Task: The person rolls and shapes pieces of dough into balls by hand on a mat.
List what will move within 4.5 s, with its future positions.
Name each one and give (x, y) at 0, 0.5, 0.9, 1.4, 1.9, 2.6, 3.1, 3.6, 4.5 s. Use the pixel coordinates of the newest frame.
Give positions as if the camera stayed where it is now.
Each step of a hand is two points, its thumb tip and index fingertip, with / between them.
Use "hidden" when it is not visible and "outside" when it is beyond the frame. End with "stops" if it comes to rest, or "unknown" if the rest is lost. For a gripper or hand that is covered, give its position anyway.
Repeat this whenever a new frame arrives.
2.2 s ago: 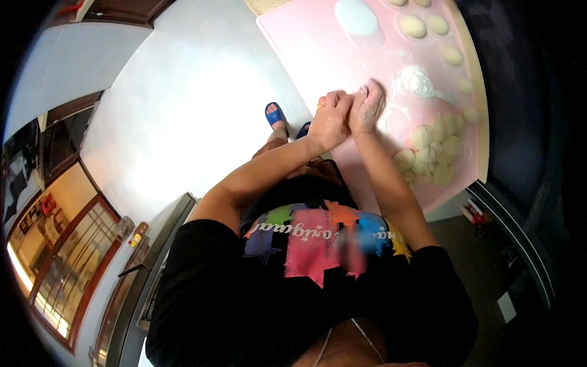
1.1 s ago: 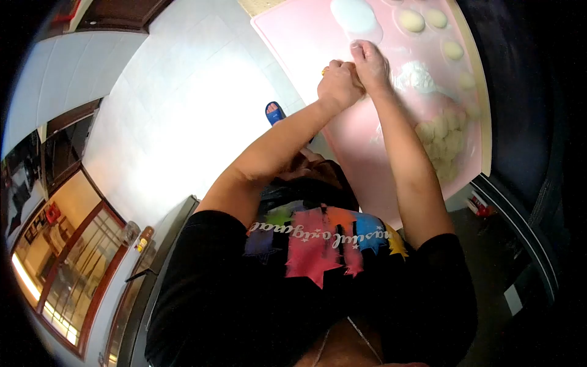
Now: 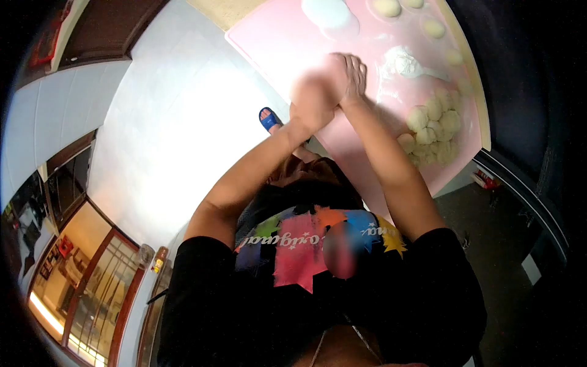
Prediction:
pale dough piece: (327, 82) (317, 83) (346, 93) (344, 87) (338, 94) (334, 87) (337, 81) (340, 75) hidden
left hand: (338, 105)/(326, 80) (325, 95)/(307, 77) (344, 107)/(341, 85) (342, 92)/(338, 70) (336, 108)/(335, 80) (335, 103)/(330, 74) (339, 113)/(333, 88) (343, 90)/(332, 66) (337, 111)/(332, 88)
right hand: (324, 67)/(331, 57) (357, 85)/(375, 70) (380, 82)/(369, 73) (340, 51)/(346, 50) (351, 65)/(356, 60) (344, 60)/(350, 51) (346, 75)/(351, 69) (340, 39)/(339, 41) (348, 71)/(347, 69)

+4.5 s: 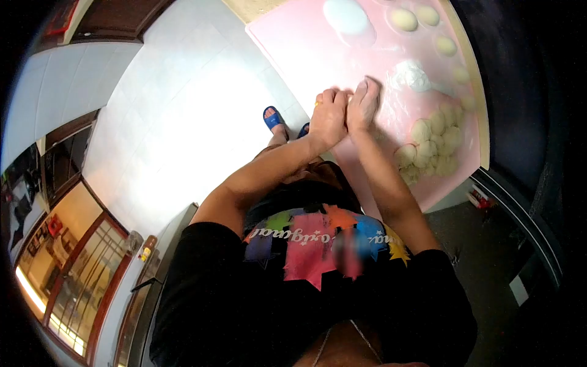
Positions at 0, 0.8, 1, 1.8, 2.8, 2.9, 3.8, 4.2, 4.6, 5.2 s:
pale dough piece: hidden (346, 104) (347, 87) (355, 87) (347, 95) (346, 96) (354, 81) (357, 83) stops
left hand: (348, 116)/(347, 92) (345, 119)/(344, 89) (346, 99)/(341, 74) (354, 90)/(349, 69) (350, 113)/(350, 85) (343, 109)/(347, 83) (357, 91)/(350, 65) (351, 119)/(351, 93) (360, 92)/(354, 72) (357, 90)/(347, 67)
right hand: (363, 78)/(362, 77) (358, 82)/(362, 75) (356, 59)/(358, 52) (349, 51)/(353, 50) (362, 72)/(362, 69) (359, 73)/(364, 66) (357, 53)/(359, 47) (361, 83)/(365, 76) (354, 49)/(357, 47) (351, 50)/(355, 47)

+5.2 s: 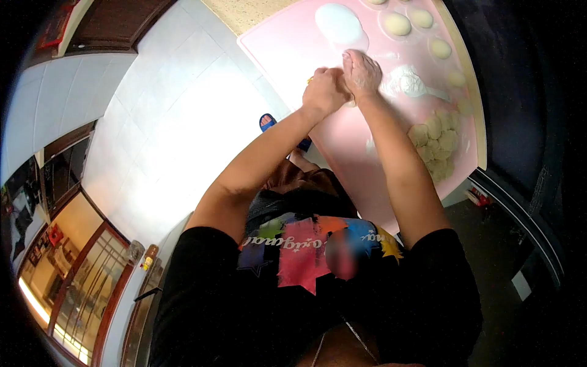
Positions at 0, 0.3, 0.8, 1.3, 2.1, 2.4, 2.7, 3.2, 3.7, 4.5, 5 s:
pale dough piece: (348, 92) (349, 90) (350, 88) (344, 87) (352, 93) (352, 93) (351, 92) (344, 106) (353, 120) stops
left hand: (350, 97)/(339, 74) (341, 125)/(341, 99) (353, 101)/(342, 77) (346, 98)/(337, 72) (351, 100)/(343, 78) (346, 125)/(342, 96) (356, 101)/(345, 72) (342, 123)/(341, 92) (351, 131)/(350, 110) (347, 139)/(347, 111) (355, 134)/(351, 106)
right hand: (343, 55)/(346, 53) (356, 88)/(359, 83) (349, 52)/(344, 54) (345, 58)/(347, 53) (344, 55)/(345, 54) (352, 85)/(357, 78) (350, 58)/(353, 53) (356, 83)/(362, 75) (366, 92)/(362, 90) (357, 104)/(361, 95) (380, 83)/(357, 87)

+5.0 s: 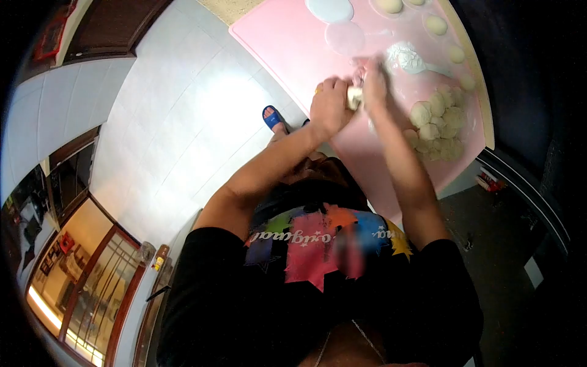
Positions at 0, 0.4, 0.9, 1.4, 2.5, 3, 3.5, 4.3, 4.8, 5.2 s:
pale dough piece: (353, 97) (348, 85) (335, 89) (343, 95) (343, 84) (338, 88) (340, 103) (339, 94) (343, 82) (346, 73)
left hand: (353, 110)/(346, 82) (350, 97)/(339, 69) (338, 105)/(332, 78) (345, 109)/(336, 81) (347, 92)/(333, 66) (341, 101)/(334, 73) (338, 118)/(334, 91) (338, 109)/(332, 79) (342, 112)/(339, 83) (345, 82)/(338, 61)
right hand: (372, 56)/(351, 63) (347, 53)/(351, 47) (346, 66)/(350, 58) (354, 63)/(351, 63) (337, 49)/(339, 44) (343, 58)/(347, 51) (351, 77)/(357, 69) (351, 63)/(355, 55) (350, 75)/(355, 65) (334, 39)/(341, 40)

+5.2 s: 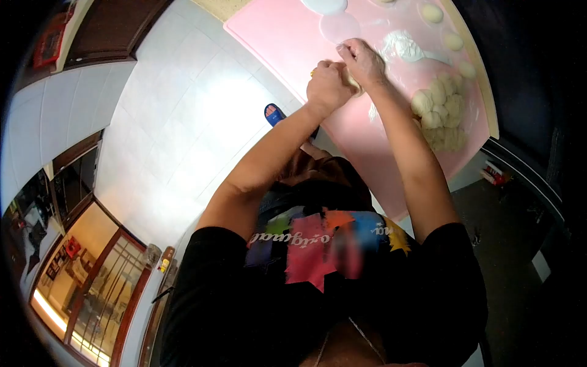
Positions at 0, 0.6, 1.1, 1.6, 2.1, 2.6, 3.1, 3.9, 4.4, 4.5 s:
pale dough piece: (352, 81) (351, 83) (346, 90) (347, 106) (354, 102) (350, 101) (347, 100) (344, 92) stops
left hand: (351, 90)/(344, 68) (352, 91)/(343, 68) (347, 105)/(339, 76) (350, 125)/(343, 94) (354, 119)/(351, 88) (358, 114)/(352, 71) (353, 116)/(335, 71) (353, 106)/(336, 61) (358, 104)/(337, 58) (355, 109)/(334, 64)
right hand: (340, 46)/(347, 46) (344, 49)/(349, 46) (355, 59)/(359, 50) (356, 83)/(363, 73) (364, 72)/(361, 71) (359, 68)/(355, 65) (347, 65)/(347, 63) (338, 59)/(342, 58) (341, 55)/(344, 58) (350, 60)/(343, 66)

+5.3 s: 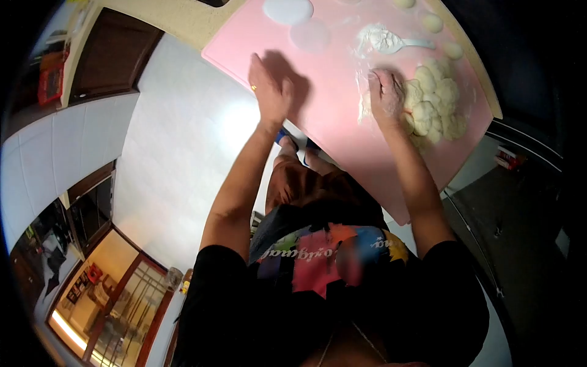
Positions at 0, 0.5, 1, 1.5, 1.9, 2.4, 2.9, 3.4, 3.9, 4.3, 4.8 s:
pale dough piece: (371, 101) (361, 101) (350, 101) (339, 101) hidden hidden hidden hidden (363, 102) (378, 105) (339, 89)
left hand: (285, 81)/(255, 55) (283, 63)/(253, 51) (287, 63)/(261, 50) unknown
right hand: (368, 75)/(370, 72) (359, 101)/(376, 80) (326, 124)/(335, 88) (302, 117)/(305, 85) (314, 127)/(313, 95) (312, 99)/(312, 73) (327, 83)/(334, 53) (353, 87)/(361, 58) (362, 89)/(369, 65) (370, 115)/(375, 88) (336, 94)/(337, 69)

